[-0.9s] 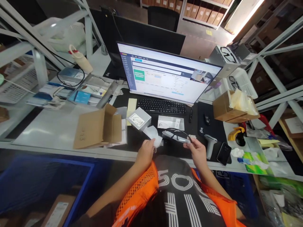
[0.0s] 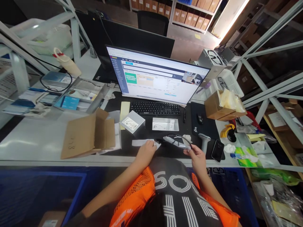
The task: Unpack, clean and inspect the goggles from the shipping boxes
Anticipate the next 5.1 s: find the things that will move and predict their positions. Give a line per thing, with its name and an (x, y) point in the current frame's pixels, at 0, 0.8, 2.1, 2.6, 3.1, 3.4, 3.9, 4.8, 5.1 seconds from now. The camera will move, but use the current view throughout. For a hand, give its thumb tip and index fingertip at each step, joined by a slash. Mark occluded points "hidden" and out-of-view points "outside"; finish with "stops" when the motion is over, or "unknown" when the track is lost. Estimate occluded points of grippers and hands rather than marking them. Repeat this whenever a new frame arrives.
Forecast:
black-framed goggles: (177, 141) (170, 146) (174, 143) (175, 140) (165, 136) (166, 135) (173, 137) (177, 148) (177, 147)
white drawstring pouch: (143, 143) (141, 146) (144, 142) (151, 136) (153, 138) (153, 138) (154, 139) (161, 137) (161, 134)
left hand: (153, 149)/(154, 150) (153, 151)/(152, 153) (157, 148)/(158, 151) (157, 155)/(160, 158) (153, 154)/(159, 149) (150, 152)/(151, 154) (155, 153)/(153, 155) (160, 146)/(160, 152) (161, 144)/(162, 149)
right hand: (187, 148)/(187, 146) (183, 149)/(182, 148) (186, 147)/(185, 146) (185, 143)/(184, 143) (172, 138)/(172, 138) (174, 139)/(173, 138) (183, 142)/(182, 140) (188, 151)/(187, 150) (186, 152)/(185, 151)

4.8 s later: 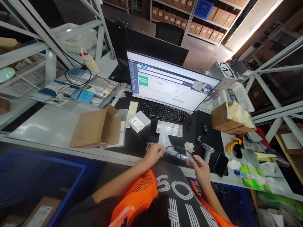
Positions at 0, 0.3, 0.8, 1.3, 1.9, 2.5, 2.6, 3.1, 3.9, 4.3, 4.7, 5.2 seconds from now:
black-framed goggles: (179, 154) (179, 153) (179, 149) (176, 147) (171, 145) (171, 145) (171, 146) (175, 144) (179, 145) hidden hidden hidden
white drawstring pouch: (164, 141) (165, 137) (167, 134) (163, 133) (161, 134) (163, 143) (165, 144) (169, 140) (162, 138) (164, 145) (191, 143) (184, 148)
small clear plastic packet: (149, 146) (149, 146) (149, 146) (149, 146) (149, 146) (149, 146) (149, 146) (149, 146) (149, 146) (149, 146) (154, 146) (155, 149)
left hand: (162, 150)/(162, 155) (163, 148)/(164, 153) (165, 147)/(167, 151) (163, 146)/(164, 150) (159, 143)/(158, 149) (161, 138)/(162, 139) (164, 141)/(164, 142) (161, 134)/(162, 135) (170, 150)/(168, 154) (174, 159)/(170, 162) (149, 145)/(149, 146) (154, 152)/(159, 149)
right hand: (190, 159)/(189, 157) (188, 159)/(187, 158) (188, 157)/(186, 156) (183, 154)/(181, 153) (179, 154)/(177, 151) (180, 155)/(173, 150) (179, 155)/(173, 150) (182, 149)/(180, 149) (182, 148)/(180, 146) (177, 146)/(173, 148) (194, 147)/(192, 143) (187, 151)/(186, 146)

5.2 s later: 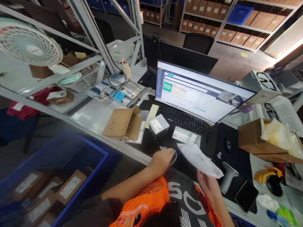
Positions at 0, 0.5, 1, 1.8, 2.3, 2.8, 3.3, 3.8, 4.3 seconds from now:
white drawstring pouch: (200, 160) (190, 162) (186, 160) (173, 152) (184, 153) (182, 154) (181, 158) (189, 159) (187, 163)
left hand: (168, 156)/(173, 154) (169, 155)/(176, 147) (173, 155)/(181, 144) (176, 163)/(191, 153) (179, 165)/(181, 158) (177, 165)/(174, 168) (165, 162)/(163, 166) (175, 153)/(175, 157) (178, 162)/(176, 166)
right hand: (203, 164)/(203, 159) (196, 168)/(194, 165) (191, 165)/(187, 163) (186, 159)/(182, 160) (191, 160)/(188, 158) (190, 160)/(192, 161) (214, 162)/(217, 169) (221, 176)/(226, 185) (213, 171)/(213, 177)

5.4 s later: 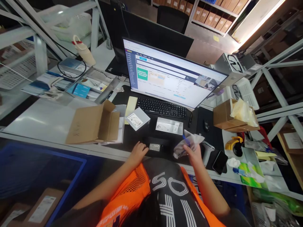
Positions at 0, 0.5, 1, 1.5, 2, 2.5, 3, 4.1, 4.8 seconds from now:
white drawstring pouch: (187, 144) (151, 143) (150, 145) (151, 149) (150, 145) hidden hidden hidden hidden
black zippered glasses case: (156, 146) (147, 152) (146, 159) (143, 163) (143, 159) (151, 170) hidden (164, 167) (218, 150)
left hand: (141, 151)/(148, 150) (144, 154)/(149, 148) (146, 155)/(150, 148) (146, 157)/(150, 152) (145, 156)/(142, 145) (162, 169)/(163, 144) (162, 172)/(172, 148) (155, 161)/(160, 146) (172, 144)/(179, 141)
right hand: (184, 146)/(186, 140) (156, 144)/(153, 141) (155, 147)/(149, 145) (152, 153)/(146, 148) (159, 157)/(154, 137) (168, 159)/(171, 143) (182, 140)/(176, 140) (182, 156)/(182, 159) (175, 153)/(172, 148)

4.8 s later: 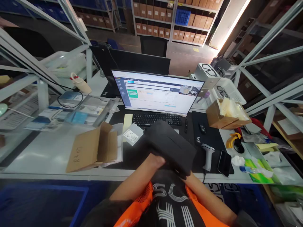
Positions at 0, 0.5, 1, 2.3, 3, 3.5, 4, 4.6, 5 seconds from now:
black zippered glasses case: (170, 146) (186, 169) (175, 140) (167, 144) (167, 144) (167, 144) (163, 144) (166, 145) (180, 146)
silver inner box tray: (176, 131) (176, 131) (159, 142) (165, 145) (165, 144) (166, 144) (163, 143) (165, 146) (173, 145)
silver box sleeve with label: (133, 134) (133, 134) (133, 134) (133, 134) (133, 134) (133, 134) (133, 134) (129, 140) (138, 152)
left hand: (165, 151)/(172, 148) (176, 167)/(188, 158) (158, 151)/(160, 147) (161, 148)/(156, 138) (157, 151)/(154, 141) (155, 151)/(154, 142) (149, 143)/(147, 133) (118, 140)/(112, 137) (123, 153)/(127, 154)
right hand: (171, 160)/(169, 156) (189, 151)/(184, 154) (186, 136)/(194, 130) (176, 146)/(174, 141) (158, 154)/(156, 133) (155, 154)/(151, 139) (167, 150)/(167, 138) (176, 153)/(174, 139) (183, 158)/(186, 142)

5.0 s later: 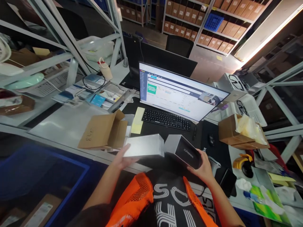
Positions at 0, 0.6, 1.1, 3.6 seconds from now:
black zippered glasses case: (188, 153) (185, 165) (194, 170) hidden
silver inner box tray: (182, 150) (185, 166) (193, 170) hidden
silver box sleeve with label: (144, 146) (154, 156) (160, 166) (176, 151)
left hand: (131, 144)/(134, 145) (142, 152)/(144, 141) (145, 184)/(148, 144) (169, 168)/(164, 143)
right hand: (189, 165)/(195, 150) (195, 175)/(193, 158) (196, 176)/(197, 162) (182, 163)/(185, 150)

